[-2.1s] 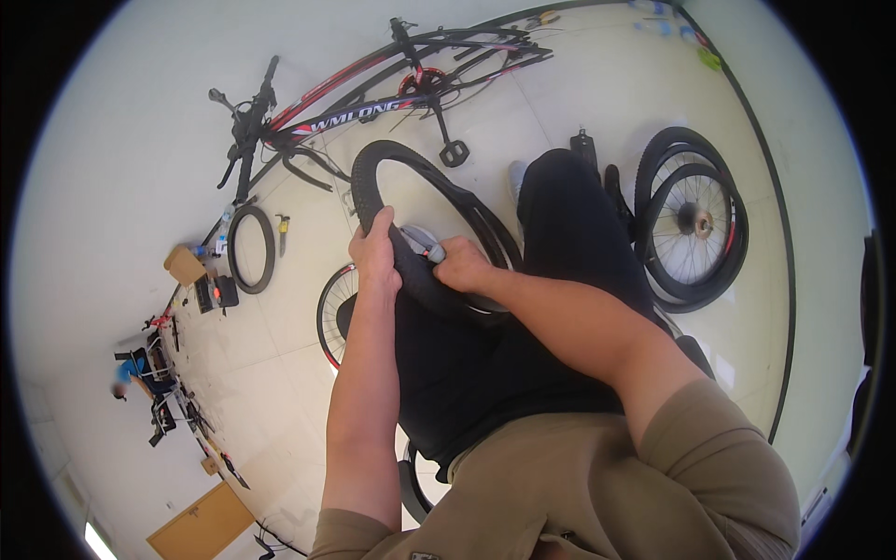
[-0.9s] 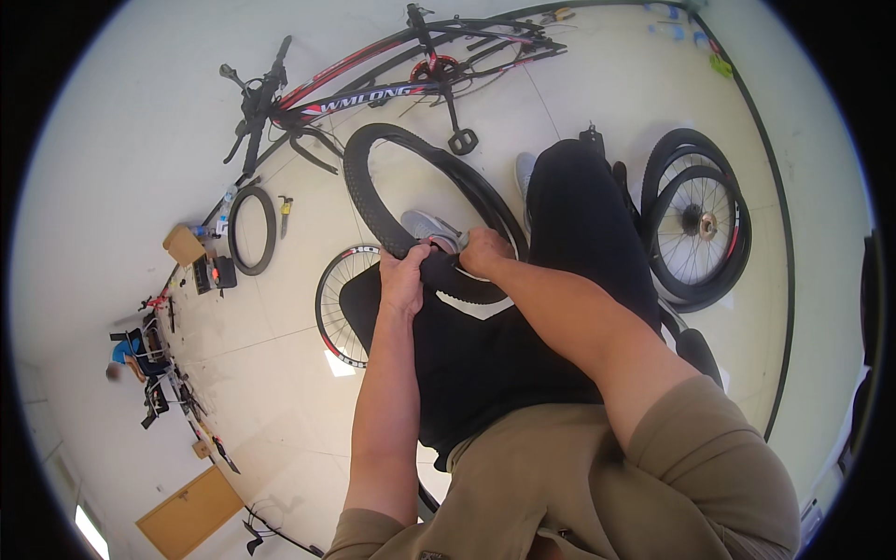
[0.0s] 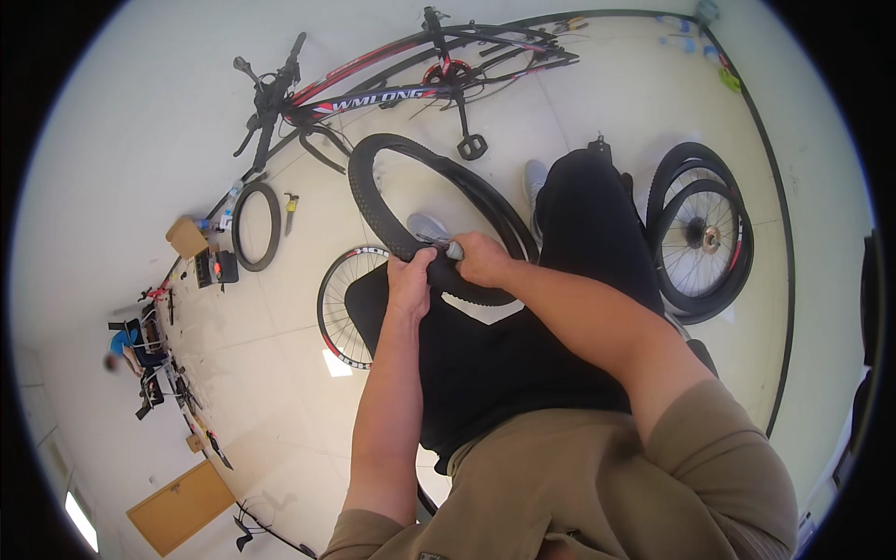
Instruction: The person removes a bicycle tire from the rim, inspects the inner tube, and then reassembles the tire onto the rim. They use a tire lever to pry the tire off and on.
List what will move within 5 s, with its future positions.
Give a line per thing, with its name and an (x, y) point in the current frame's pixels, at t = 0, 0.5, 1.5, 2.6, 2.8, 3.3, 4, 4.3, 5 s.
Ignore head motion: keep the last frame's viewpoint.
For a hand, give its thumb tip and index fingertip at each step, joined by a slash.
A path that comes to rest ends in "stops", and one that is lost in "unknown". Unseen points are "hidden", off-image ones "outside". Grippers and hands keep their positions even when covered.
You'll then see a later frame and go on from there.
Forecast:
black knobby bicycle tire: (426, 221) (431, 220) (436, 218) (440, 217) (445, 218) (437, 222) (424, 217) stops
gray handheld tool with metal tip: (454, 249) (464, 238) (460, 232) (451, 233) (461, 229) (457, 241) (460, 254) (462, 250) (477, 233)
left hand: (434, 247)/(427, 239) (443, 248)/(433, 236) (451, 256)/(438, 240) (468, 262)/(453, 243) (449, 255)/(449, 238) (418, 209)/(407, 208) (434, 245)/(415, 237) stops
right hand: (463, 262)/(451, 248) (471, 251)/(467, 243) (464, 247)/(461, 238) (461, 247)/(451, 235) (464, 245)/(454, 235) (464, 255)/(454, 250) (472, 266)/(463, 256) (473, 261)/(464, 252) (478, 250)/(481, 240)

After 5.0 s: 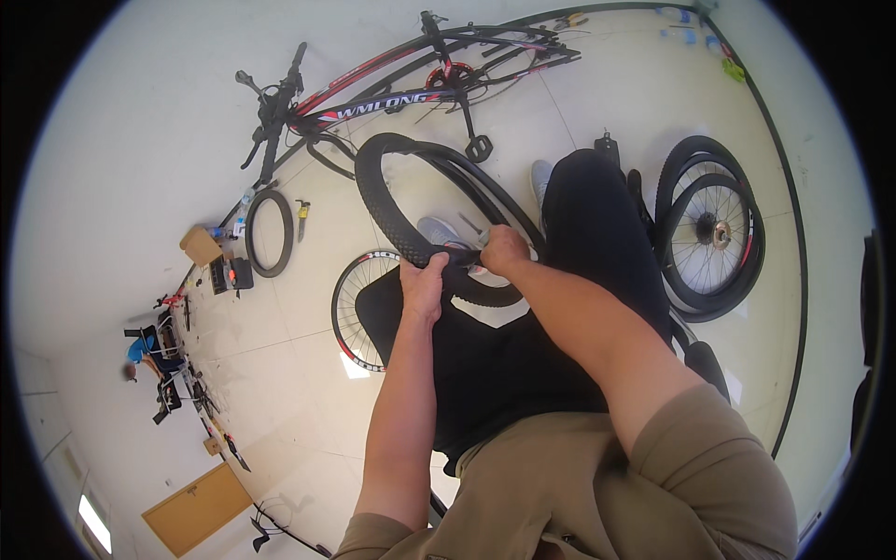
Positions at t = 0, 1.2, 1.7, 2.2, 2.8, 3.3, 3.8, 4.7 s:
black knobby bicycle tire: (434, 221) (435, 220) (439, 219) (442, 219) (438, 238) (449, 216) (453, 208) (445, 223)
black inner tube: (480, 214) (481, 215) (484, 215) (483, 213) (478, 223) (463, 198) (486, 213) (473, 211)
gray handheld tool with metal tip: (484, 237) (462, 247) (467, 238) (461, 236) (468, 255) (501, 240) (512, 239) (490, 246)
left hand: (442, 253)/(427, 243) (454, 256)/(441, 242) (460, 260)/(448, 244) (467, 265)/(454, 246) (423, 238)/(421, 235) (464, 224)/(444, 221) (470, 225)/(454, 218) (461, 239)/(441, 229)
right hand: (486, 253)/(488, 243) (465, 259)/(456, 248) (471, 251)/(472, 242) (462, 250)/(457, 237) (472, 269)/(463, 258) (503, 256)/(499, 251) (507, 258)/(501, 249) (494, 258)/(489, 249)

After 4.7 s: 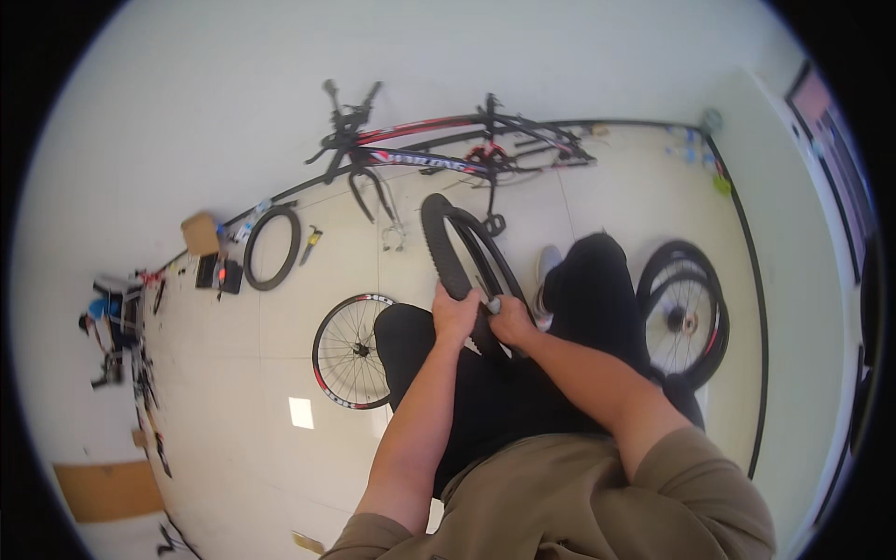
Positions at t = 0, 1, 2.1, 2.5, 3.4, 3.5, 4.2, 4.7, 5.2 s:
gray handheld tool with metal tip: (494, 305) (479, 302) (486, 294) (489, 289) (480, 295) (480, 295) (475, 310) (478, 311) (487, 305)
left hand: (476, 290)/(458, 279) (469, 301)/(459, 287) (480, 299)/(471, 286) (482, 298)/(471, 284) (455, 262)/(446, 256) (457, 263)/(447, 254) (468, 294)/(452, 288) (463, 288)/(448, 281) (466, 301)/(452, 284)
right hand: (496, 316)/(492, 308) (475, 313)/(480, 304) (476, 301)/(482, 293) (481, 298)/(486, 293) (478, 309)/(477, 302) (481, 307)/(478, 300) (481, 320)/(475, 314) (484, 322)/(479, 315) (490, 317)/(490, 313)

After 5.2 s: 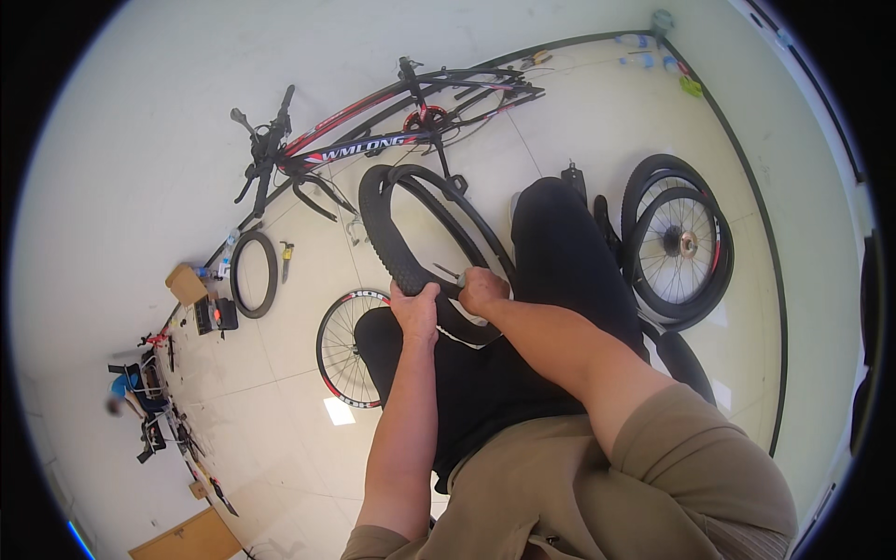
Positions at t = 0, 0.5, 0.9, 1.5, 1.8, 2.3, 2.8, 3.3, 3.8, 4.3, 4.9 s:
gray handheld tool with metal tip: (462, 279) (444, 283) (456, 272) (444, 271) (445, 266) (452, 257) (439, 264) (446, 258) (437, 273) (444, 285) (447, 279)
left hand: (434, 284)/(416, 271) (433, 285)/(416, 269) (444, 286)/(427, 269) (442, 291)/(425, 269) (444, 291)/(428, 270) (445, 295)/(428, 274) (445, 297)/(427, 278) (447, 288)/(433, 274) (411, 257)/(401, 256) (420, 275)/(406, 272) (421, 275)/(411, 271)
right hand: (468, 290)/(468, 285) (450, 292)/(445, 280) (460, 283)/(459, 276) (443, 281)/(442, 269) (443, 276)/(447, 268) (454, 269)/(456, 261) (437, 274)/(436, 262) (446, 270)/(442, 262) (440, 286)/(439, 281) (451, 293)/(446, 291) (455, 288)/(452, 284)

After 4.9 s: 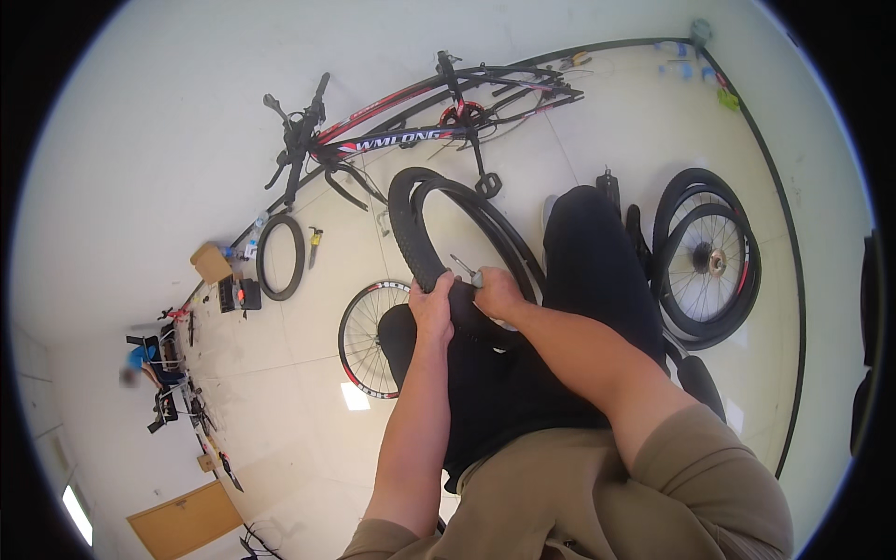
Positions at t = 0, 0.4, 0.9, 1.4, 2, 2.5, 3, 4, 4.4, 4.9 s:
black knobby bicycle tire: (445, 262) (439, 269) (452, 260) (456, 260) (454, 263) (451, 267) (446, 265) (446, 267) (459, 251) (475, 242)
black inner tube: (476, 258) (479, 248) (482, 246) (482, 246) (475, 243) (472, 246) (471, 249) (466, 259) (468, 245) (482, 231)
gray handheld tool with metal tip: (476, 279) (490, 269) (494, 264) (495, 262) (483, 236) (497, 227) (489, 295) (471, 301) (494, 281) (519, 262)
left hand: (450, 273)/(440, 268) (439, 275)/(426, 271) (466, 266)/(458, 260) (466, 263)/(464, 258) (452, 264)/(466, 259) (463, 265)/(467, 259) (436, 261)/(448, 260) (442, 268)/(411, 273) (469, 258)/(423, 260) (482, 260)/(425, 253)
right hand: (483, 288)/(480, 284) (496, 280)/(493, 273) (484, 276)/(479, 264) (483, 269)/(474, 243) (465, 252)/(453, 231) (475, 235)/(471, 232) (487, 306)/(476, 281) (471, 311)/(450, 279) (482, 300)/(469, 274) (511, 266)/(506, 248)

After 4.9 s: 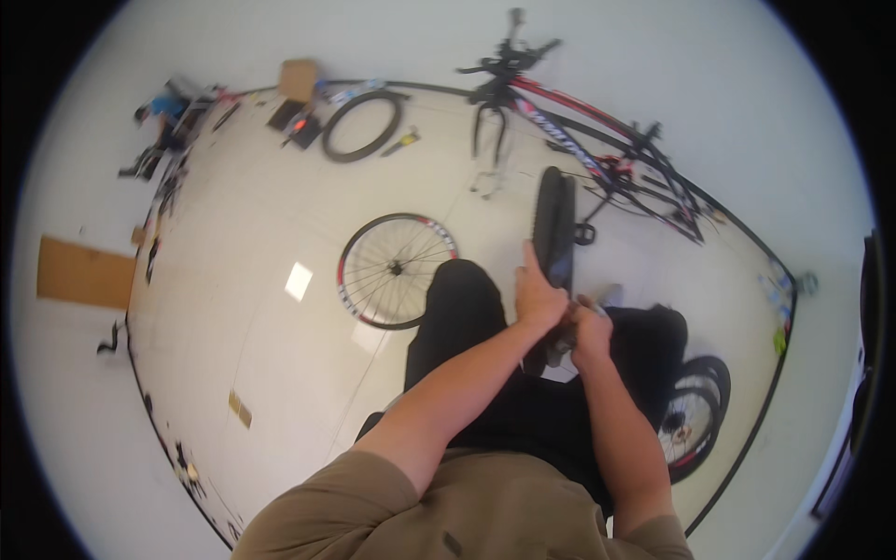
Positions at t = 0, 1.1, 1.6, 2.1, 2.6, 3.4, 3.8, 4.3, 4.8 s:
black knobby bicycle tire: (549, 266) (513, 266) (513, 266) (514, 258) (453, 198) (392, 277) stops
black inner tube: (561, 263) (531, 274) (530, 275) (526, 261) (459, 198) (391, 286) (391, 286) hidden hidden
gray handheld tool with metal tip: (575, 314) (522, 317) (518, 318) (545, 298) (600, 307) (600, 308) (582, 306) (564, 301) (565, 288)
left hand: (556, 288)/(519, 242) (520, 264)/(477, 243) (518, 271)/(477, 242) (496, 244)/(472, 219) (388, 174)/(381, 175) (372, 342)/(366, 350) (379, 315)/(379, 318) (385, 264)/(368, 251) (453, 156)/(431, 137)
right hand: (570, 311)/(573, 294) (523, 335)/(520, 316) (519, 333)/(517, 319) (541, 310)/(545, 293) (589, 300)/(592, 292) (582, 310)/(587, 301) (568, 302)/(569, 306) (551, 307)/(552, 304) (555, 298)/(554, 295)

